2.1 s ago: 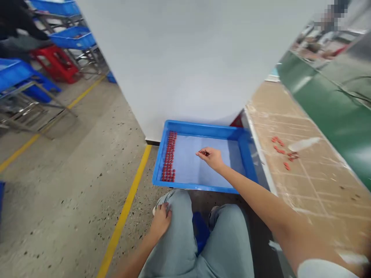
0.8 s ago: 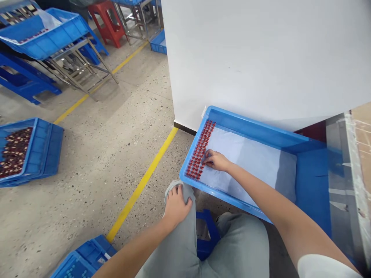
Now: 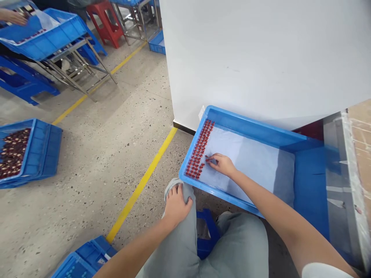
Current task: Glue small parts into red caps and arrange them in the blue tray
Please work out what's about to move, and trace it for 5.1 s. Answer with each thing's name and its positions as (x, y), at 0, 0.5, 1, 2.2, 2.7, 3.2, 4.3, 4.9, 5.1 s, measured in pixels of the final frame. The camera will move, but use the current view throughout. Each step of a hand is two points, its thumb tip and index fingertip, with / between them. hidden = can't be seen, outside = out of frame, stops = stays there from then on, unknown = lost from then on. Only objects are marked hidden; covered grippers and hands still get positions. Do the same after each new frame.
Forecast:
bunch of assembled red pieces: (209, 160) (206, 161) (205, 161) (208, 166) (212, 161) (210, 158) (216, 154) (214, 154) (212, 156)
right hand: (210, 162)/(208, 160) (207, 163)/(203, 161) (206, 162)/(201, 160) (208, 168)/(208, 168) (210, 162)/(209, 162) (209, 161)/(208, 159) (214, 154)/(214, 155) (212, 155)/(212, 153) (213, 157)/(213, 154)

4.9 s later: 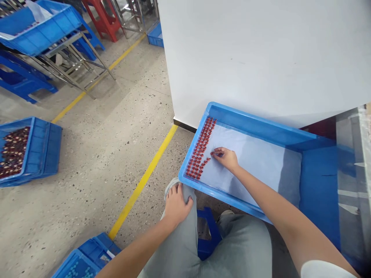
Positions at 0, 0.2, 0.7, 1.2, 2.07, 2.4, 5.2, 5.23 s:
bunch of assembled red pieces: (216, 154) (214, 155) (209, 160) (209, 159) (212, 155) (210, 154) hidden hidden
right hand: (213, 155)/(214, 152) (214, 157)/(214, 154) (207, 163)/(209, 163) (210, 162)/(212, 164) (214, 158)/(216, 157) (210, 155)/(212, 155) unknown

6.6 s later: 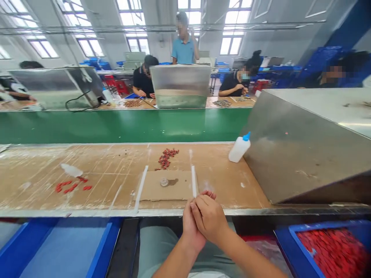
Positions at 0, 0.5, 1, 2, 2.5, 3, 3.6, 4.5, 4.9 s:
handful of red caps: hidden (160, 209) (148, 229) (150, 222) (151, 219) (138, 210) hidden hidden hidden
round red cap: hidden hidden (156, 233) (166, 213) (151, 209) (137, 199) (134, 193) (146, 186) (150, 186)
small red and dark part: hidden hidden hidden hidden (150, 170) (150, 170) (156, 167) (177, 172) (175, 173)
left hand: (197, 196)/(206, 192) (154, 196)/(166, 186) (148, 217)/(151, 204) (161, 210)/(170, 208) (147, 208)/(153, 205) (135, 200)/(138, 198) (131, 194)/(133, 192) (143, 188)/(144, 186) (150, 189)/(149, 185)
right hand: (194, 205)/(192, 209) (173, 211)/(167, 201) (172, 241)/(157, 244) (172, 212)/(165, 213) outside (146, 245)/(136, 255) (157, 168)/(158, 169) (179, 172)/(179, 174) (177, 174)/(176, 176)

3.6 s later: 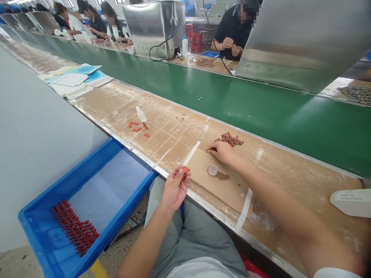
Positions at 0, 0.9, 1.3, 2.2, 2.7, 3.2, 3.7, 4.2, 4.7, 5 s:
round red cap: (184, 170) (197, 168) (201, 171) (200, 170) (202, 170) (201, 171) (201, 171) (205, 174) (208, 184) (209, 186)
small red and dark part: (209, 149) (234, 171) (232, 171) (229, 168) (220, 166) (216, 167) (215, 167) (223, 170) (215, 184) (215, 184)
left hand: (182, 169)/(184, 167) (194, 169)/(194, 166) (200, 174)/(199, 168) (199, 172)/(198, 167) (200, 172)/(201, 168) (199, 172)/(201, 168) (200, 172)/(201, 168) (203, 175)/(206, 172) (207, 187)/(210, 182) (208, 187)/(210, 182)
right hand: (210, 151)/(209, 152) (236, 172)/(234, 174) (235, 174)/(229, 174) (232, 171)/(228, 170) (222, 169)/(222, 165) (219, 170)/(217, 166) (218, 170)/(217, 166) (225, 171)/(228, 167) (217, 190)/(221, 184) (217, 189)/(221, 184)

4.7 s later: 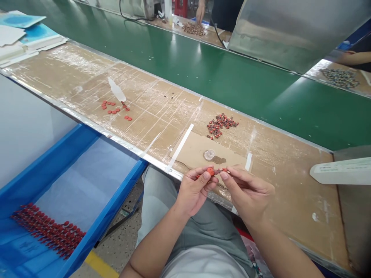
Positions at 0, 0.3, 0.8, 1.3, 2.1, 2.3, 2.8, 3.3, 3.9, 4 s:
round red cap: (210, 171) (211, 172) (210, 171) (211, 172) (210, 174) (211, 175) (216, 175) (217, 173) stops
small red and dark part: (220, 171) (220, 170) (218, 170) (218, 171) (217, 174) (219, 174) (224, 175) (226, 172) (228, 171) (229, 170)
left hand: (210, 174)/(211, 168) (211, 174)/(212, 168) (210, 173)/(210, 167) (210, 174)/(210, 168) (212, 178)/(210, 171) (214, 180)/(212, 172) (219, 180)/(216, 171) (218, 176)/(213, 173) (220, 178)/(218, 174) (220, 178)/(218, 174)

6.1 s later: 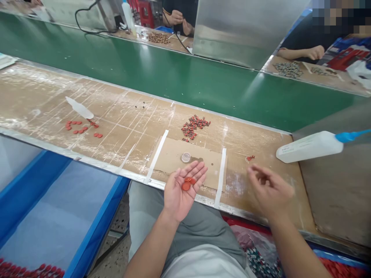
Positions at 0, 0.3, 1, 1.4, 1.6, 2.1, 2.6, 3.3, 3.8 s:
round red cap: (192, 181) (198, 184) (200, 185) (180, 175) (175, 174) (171, 173) (174, 173) stops
small red and dark part: hidden hidden hidden hidden (188, 137) (185, 134) (201, 148) stops
left hand: (182, 167)/(197, 162) (188, 172)/(202, 165) (198, 188)/(198, 178) (176, 176)/(177, 171) (172, 176)/(174, 170) (168, 175)/(169, 169) (170, 174)/(173, 169) stops
right hand: (241, 177)/(244, 170) (202, 191)/(198, 182) (201, 184)/(200, 178) (195, 148)/(196, 147) (186, 141)/(188, 140) (186, 135)/(187, 136) (204, 150)/(200, 151) stops

